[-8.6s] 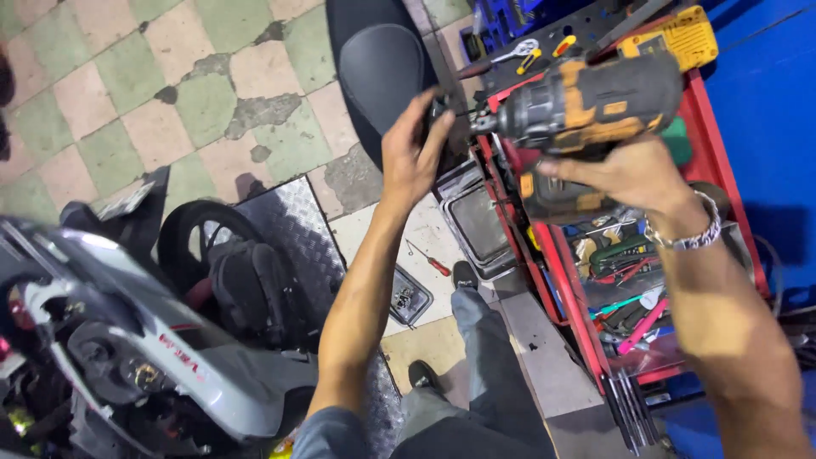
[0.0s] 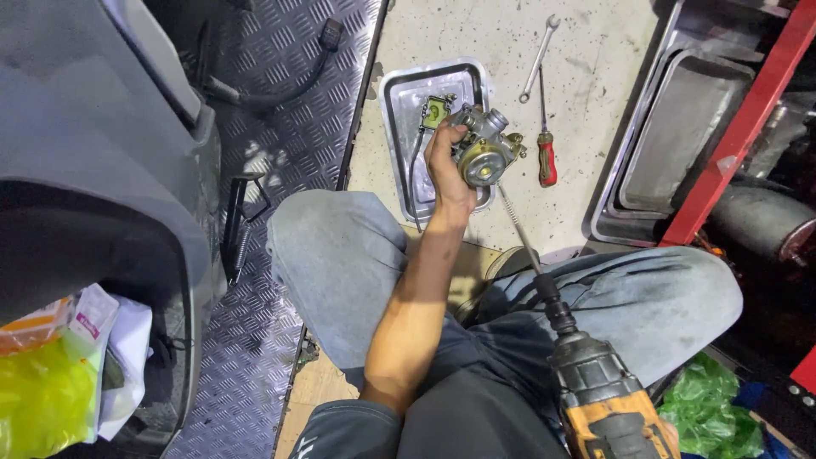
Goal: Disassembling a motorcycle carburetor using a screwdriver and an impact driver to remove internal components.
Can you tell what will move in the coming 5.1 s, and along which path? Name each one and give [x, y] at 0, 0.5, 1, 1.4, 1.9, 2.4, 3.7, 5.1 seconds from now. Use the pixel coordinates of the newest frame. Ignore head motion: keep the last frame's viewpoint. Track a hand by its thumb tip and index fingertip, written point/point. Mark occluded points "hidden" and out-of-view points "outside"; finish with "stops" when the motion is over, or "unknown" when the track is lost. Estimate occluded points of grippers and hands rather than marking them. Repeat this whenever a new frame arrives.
orange and black impact driver: hidden hidden [669, 266] [624, 177] [601, 149] [595, 145] stops
metal carburetor body: [485, 145] [469, 157] [446, 164] [405, 150] [412, 156] [412, 151] [456, 145] [468, 149]
long screwdriver bit with black socket adapter: hidden [492, 252] [492, 252] [492, 252] [492, 252] [515, 226] [509, 182] [527, 155]
round brass carburetor cover: [483, 164] [467, 171] [446, 173] [418, 165] [398, 168] [398, 164] hidden hidden
left hand: [460, 130]/[468, 121] [438, 136]/[443, 131] [414, 146]/[427, 138] [405, 148]/[389, 131] [381, 146]/[405, 135] [386, 138]/[398, 133] [471, 164]/[460, 134] [520, 187]/[511, 189]

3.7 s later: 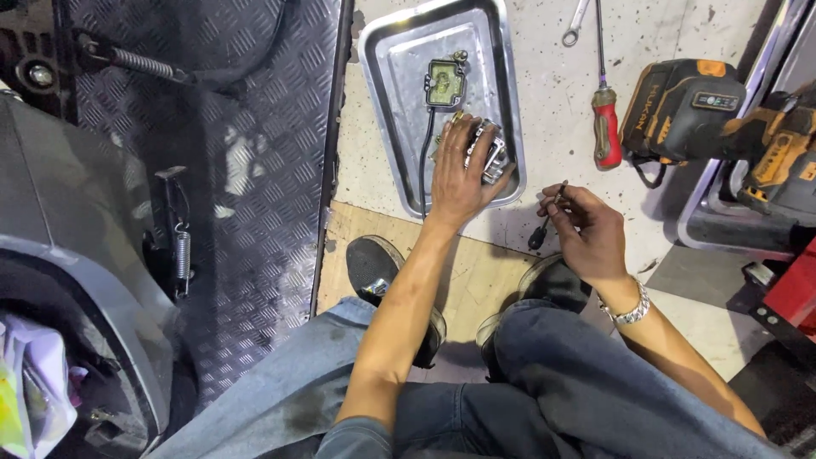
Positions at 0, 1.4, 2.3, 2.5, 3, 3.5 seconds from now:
orange and black impact driver: [729, 130] [729, 130] [711, 304] [712, 306] [714, 309] [694, 305]
metal carburetor body: [479, 149] [491, 162] stops
long screwdriver bit with black socket adapter: [548, 217] [578, 177] [608, 158] [598, 164] [635, 146] [605, 155]
left hand: [515, 160]/[492, 125] [579, 205]/[568, 204] [654, 213]/[667, 179] [669, 237]/[687, 213] [669, 216]/[652, 185] [665, 235]/[672, 203]
right hand: [554, 207]/[548, 193] [660, 184]/[688, 176] [666, 317]/[663, 266] [660, 311]/[661, 266] [645, 295]/[668, 285] [630, 304]/[635, 263]

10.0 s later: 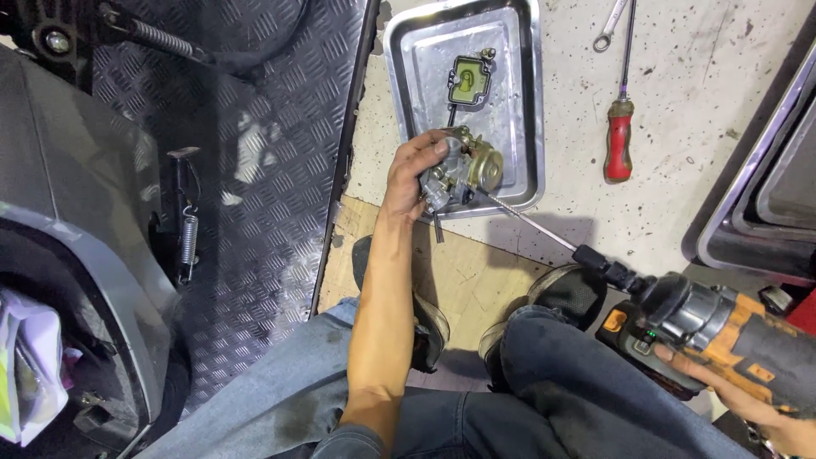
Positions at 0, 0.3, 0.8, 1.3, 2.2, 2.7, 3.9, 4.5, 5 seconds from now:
orange and black impact driver: hidden [712, 321] [700, 310] [723, 293] [746, 152] [727, 141] stops
metal carburetor body: [449, 172] [453, 172] [446, 169] [437, 165] [435, 165] [428, 192] [415, 179] [415, 179] [403, 175]
long screwdriver bit with black socket adapter: hidden [558, 223] [550, 216] [603, 174] hidden hidden hidden hidden hidden
round brass carburetor cover: [486, 167] [491, 170] [468, 127] stops
black diaphragm slide with needle: hidden hidden [468, 179] [457, 170] [456, 172] [450, 209] [428, 185] [439, 183] [498, 175]
thin coil spring: hidden hidden [497, 196] [424, 180] stops
left hand: [445, 143]/[453, 137] [445, 151]/[457, 132] [436, 148]/[446, 139] [421, 142]/[429, 133] [421, 139]/[434, 131] [438, 154]/[442, 152] [389, 144]/[412, 147] [394, 146]/[413, 147] [374, 141]/[405, 145]

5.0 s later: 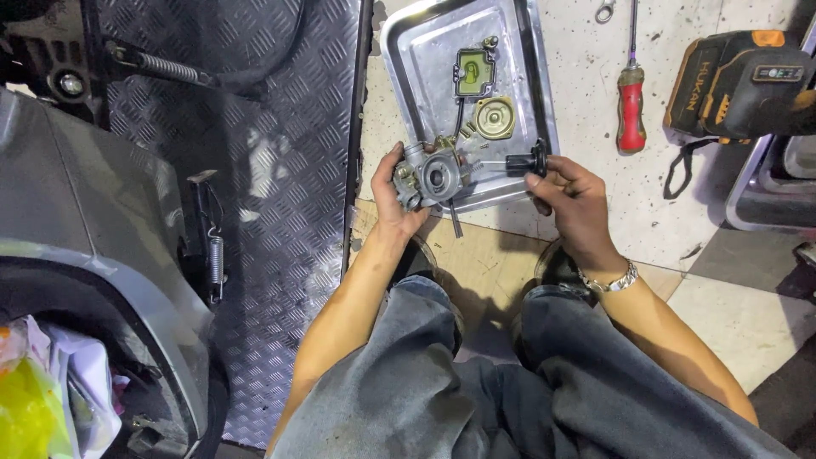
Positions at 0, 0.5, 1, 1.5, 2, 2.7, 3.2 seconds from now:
metal carburetor body: [431, 175] [433, 183] [463, 181] [524, 191] [549, 183] [567, 195] [587, 193]
black diaphragm slide with needle: [528, 161] [507, 172] stops
float bowl with black drain hose: [474, 73] [474, 73] [474, 73] [474, 73] [472, 76] [454, 74] [462, 66]
left hand: [399, 145]/[428, 145] [400, 149]/[443, 139] [451, 154]/[456, 138] [451, 154]/[454, 134] [449, 110]/[444, 57] [450, 107]/[440, 47] [475, 168]/[507, 131]
right hand: [530, 179]/[532, 163] [515, 172]/[515, 178] [491, 195]/[499, 147] [569, 191]/[532, 174] [583, 190]/[560, 176] [605, 197]/[585, 181] [630, 177]/[594, 175]

